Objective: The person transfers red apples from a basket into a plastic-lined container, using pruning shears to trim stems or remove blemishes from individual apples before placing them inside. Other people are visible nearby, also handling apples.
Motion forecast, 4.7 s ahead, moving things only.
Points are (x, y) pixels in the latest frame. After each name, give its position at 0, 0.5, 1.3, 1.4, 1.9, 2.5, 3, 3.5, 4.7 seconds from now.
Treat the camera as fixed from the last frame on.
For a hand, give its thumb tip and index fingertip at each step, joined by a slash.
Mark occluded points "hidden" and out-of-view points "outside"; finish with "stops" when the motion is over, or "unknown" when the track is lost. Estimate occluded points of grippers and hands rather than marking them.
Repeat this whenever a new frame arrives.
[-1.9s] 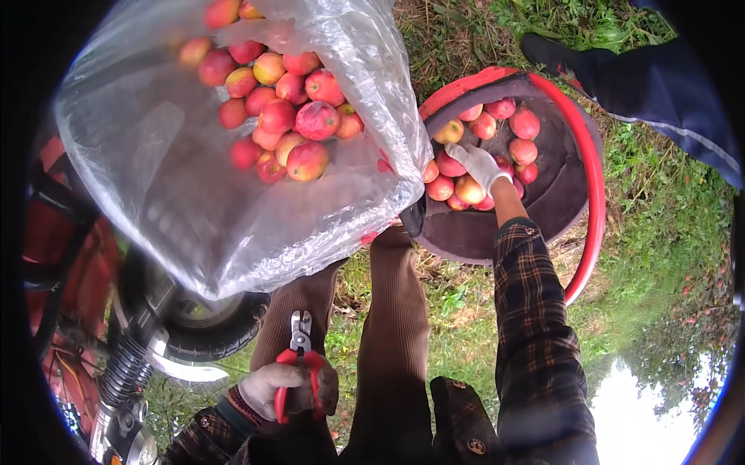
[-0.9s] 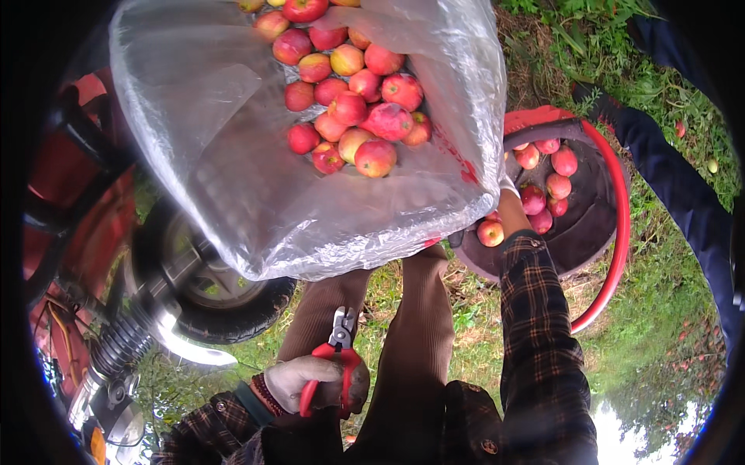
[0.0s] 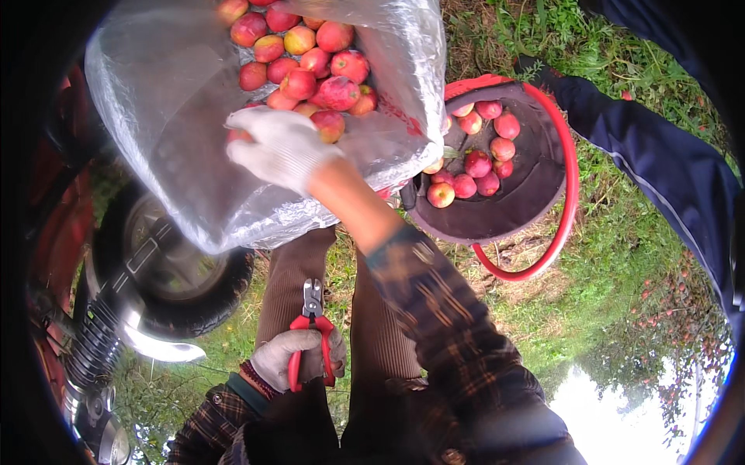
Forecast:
red-handled pruning shears: (312, 324) (310, 322) (318, 321) (311, 323) (299, 318) (320, 320) (316, 307) hidden hidden
pair of red apples: (247, 130) (274, 137) hidden hidden hidden hidden hidden hidden hidden
pair of red-yellow apples: hidden (427, 163) (268, 116) (258, 119) (258, 119) hidden hidden hidden hidden
pair of red apples: (441, 188) (441, 188) (441, 188) (441, 188) (433, 189) (444, 209) hidden hidden hidden
left hand: (313, 339)/(336, 335) (317, 336)/(334, 342) (323, 333)/(336, 332) (314, 335)/(335, 330) (301, 333)/(320, 339) (330, 327)/(344, 333) (336, 305)/(347, 306) outside unknown
right hand: (249, 141)/(255, 121) (418, 159)/(432, 142) (267, 135)/(271, 113) (343, 134)/(344, 110) (426, 179)/(443, 167) (461, 185)/(429, 142) (359, 231)/(361, 214) outside unknown

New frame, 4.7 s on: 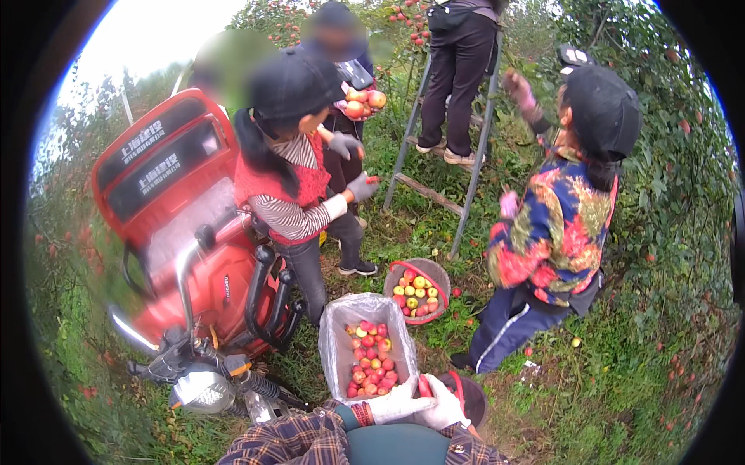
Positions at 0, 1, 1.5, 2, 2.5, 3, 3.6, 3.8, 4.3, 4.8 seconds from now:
red-handled pruning shears: (425, 388) (461, 395) (465, 397) (448, 384) (427, 393) (500, 440) (454, 452) hidden hidden hidden
left hand: (430, 401)/(423, 380) (387, 390)/(389, 383) (423, 386)/(424, 384) (417, 384)/(420, 378) (395, 384)/(400, 382) (389, 413)/(390, 415) (353, 398)/(354, 393) (357, 379)/(357, 381) (351, 371)/(353, 373) (402, 278)/(404, 271)
right hand: (414, 396)/(421, 379) (452, 413)/(448, 405) (458, 411)/(452, 398) (435, 385)/(438, 366) (423, 406)/(426, 383) (501, 438)/(493, 440) (449, 458)/(451, 458) (460, 445)/(462, 447) (465, 416)/(470, 417) (456, 425)/(459, 429)

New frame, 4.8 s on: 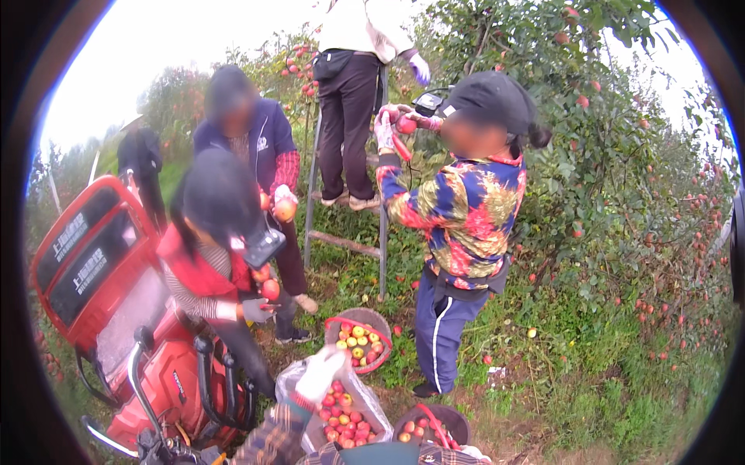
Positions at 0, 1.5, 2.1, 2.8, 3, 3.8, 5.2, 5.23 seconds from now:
red-handled pruning shears: hidden outside outside (383, 426) (383, 421) outside outside (386, 463)
large red apple: hidden (366, 411) (355, 417) (353, 405) (356, 403) (357, 433) hidden hidden
dark red apple: hidden hidden (346, 405) (346, 405) (346, 405) (346, 405) (345, 424) (345, 424)
left hand: (345, 358)/(345, 349) (351, 422)/(352, 427) (366, 419)/(357, 414) (334, 402)/(360, 400) (334, 395)/(361, 396) (343, 424)/(365, 428) (335, 422)/(347, 423) (336, 423)/(349, 423)
right hand: (449, 454)/(454, 455) outside outside (399, 421)/(376, 441) (403, 416)/(378, 438) outside outside (392, 461)/outside

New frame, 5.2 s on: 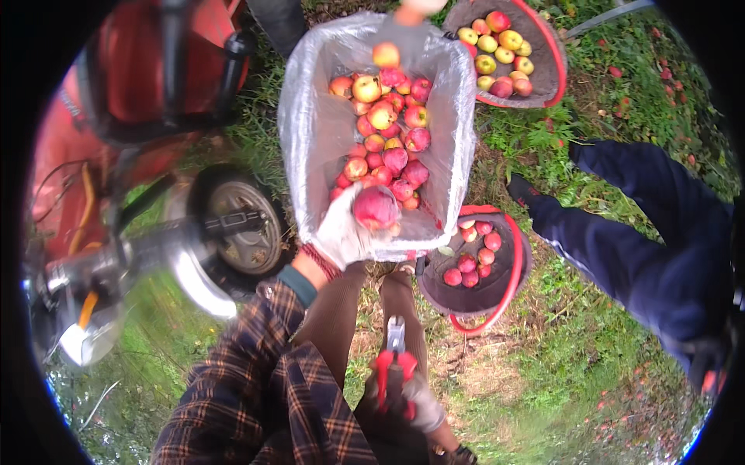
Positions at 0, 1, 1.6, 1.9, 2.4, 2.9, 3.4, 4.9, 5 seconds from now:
red-handled pruning shears: (396, 360) outside (359, 396) (358, 363) (389, 329) (414, 331) (419, 351) (418, 308) (418, 306)
dark red apple: (376, 208) outside (353, 169) (348, 151) stops
pinkish-red apple: (395, 158) (395, 158) (395, 158) (395, 158) (399, 160) (415, 286) (416, 310) (346, 175) (346, 175)
large round red apple: hidden hidden (393, 132) (393, 132) (393, 132) (393, 132) (393, 132) (423, 234) (426, 240)
left hand: (359, 181)/(385, 192) (320, 401)/(410, 393) (370, 184)/(357, 161) (398, 171)/(392, 154) (410, 164)/(385, 142) (403, 298)/(419, 259) (402, 320)/(429, 297) (402, 204)/(425, 221) (405, 211)/(427, 228)
right hand: (408, 388)/(371, 376) outside (361, 413)/(356, 400) (363, 376)/(349, 382) (396, 342)/(371, 334) (428, 346)/(392, 341) (434, 362)/(402, 365) (437, 325)/(387, 317) (439, 324)/(387, 315)

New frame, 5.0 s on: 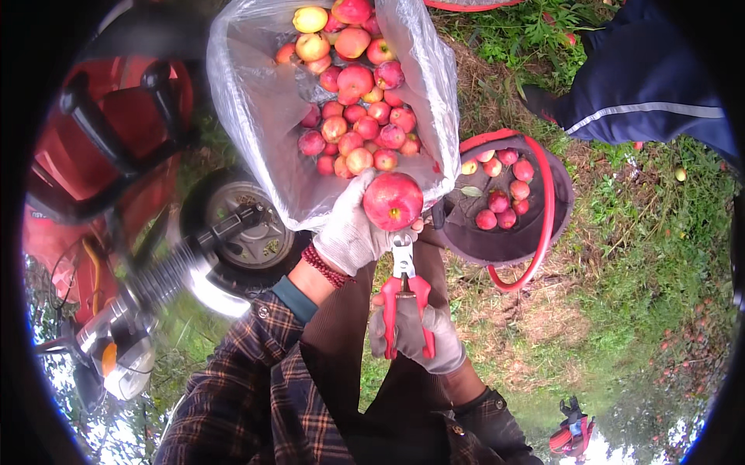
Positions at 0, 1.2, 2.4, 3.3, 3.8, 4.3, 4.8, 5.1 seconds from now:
red-handled pruning shears: (405, 287) (399, 287) (392, 292) (410, 284) (404, 279) (403, 305) (401, 288) (421, 264)
large round red apple: (392, 201) (357, 78) (364, 78) stops
blemished crimson apple: (389, 74) hidden (381, 212) (394, 219) (391, 220) (384, 233) (314, 105) (334, 97)
left hand: (366, 168)/(406, 180) (395, 93)/(391, 72) (351, 175)/(404, 195) (365, 184)/(407, 198) (362, 186)/(402, 201) (369, 196)/(397, 210) (310, 113)/(316, 111) (389, 233)/(398, 221)
right hand: (429, 311)/(372, 302) (409, 305)/(376, 296) (422, 317)/(359, 307) (432, 303)/(378, 298) (420, 294)/(384, 297) (410, 318)/(392, 321) (403, 301)/(392, 300) (402, 284)/(412, 265)

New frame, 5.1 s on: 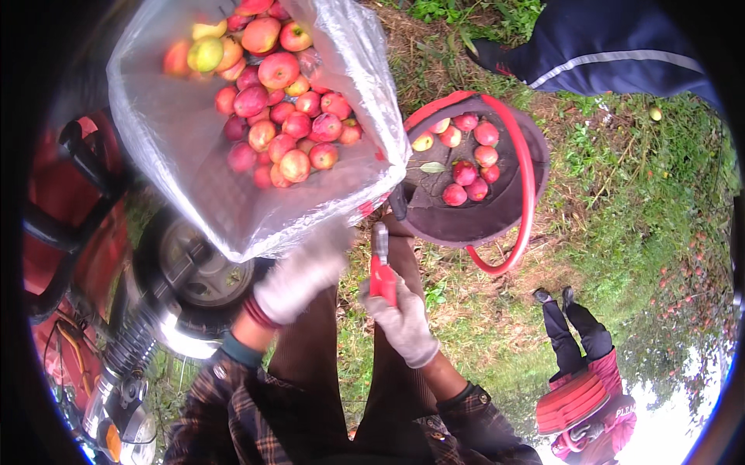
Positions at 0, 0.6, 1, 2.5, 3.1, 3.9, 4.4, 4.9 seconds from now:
red-handled pruning shears: (382, 273) (361, 299) (366, 284) (375, 290) (378, 286) (392, 290) (376, 308) (373, 288)
handful of red-yellow apples: (445, 131) (454, 130) (436, 148) (279, 102) stops
pair of orange-red apples: hidden hidden hidden (449, 170) (440, 197) (440, 211) (255, 188) (259, 183)
left hand: (333, 248)/(343, 228) (377, 290)/(376, 287) (384, 275)/(380, 272) (396, 283)/(390, 281) (399, 280)/(391, 277) (408, 278)/(402, 280) (393, 282)/(397, 268) (395, 283)/(389, 281)
right hand: (365, 303)/(372, 275) (449, 128)/(457, 122) (459, 138)/(454, 133) (449, 161)/(458, 155) (433, 206)/(439, 191) (436, 173)/(402, 153) (249, 188)/(246, 175) (457, 169)/(470, 161)

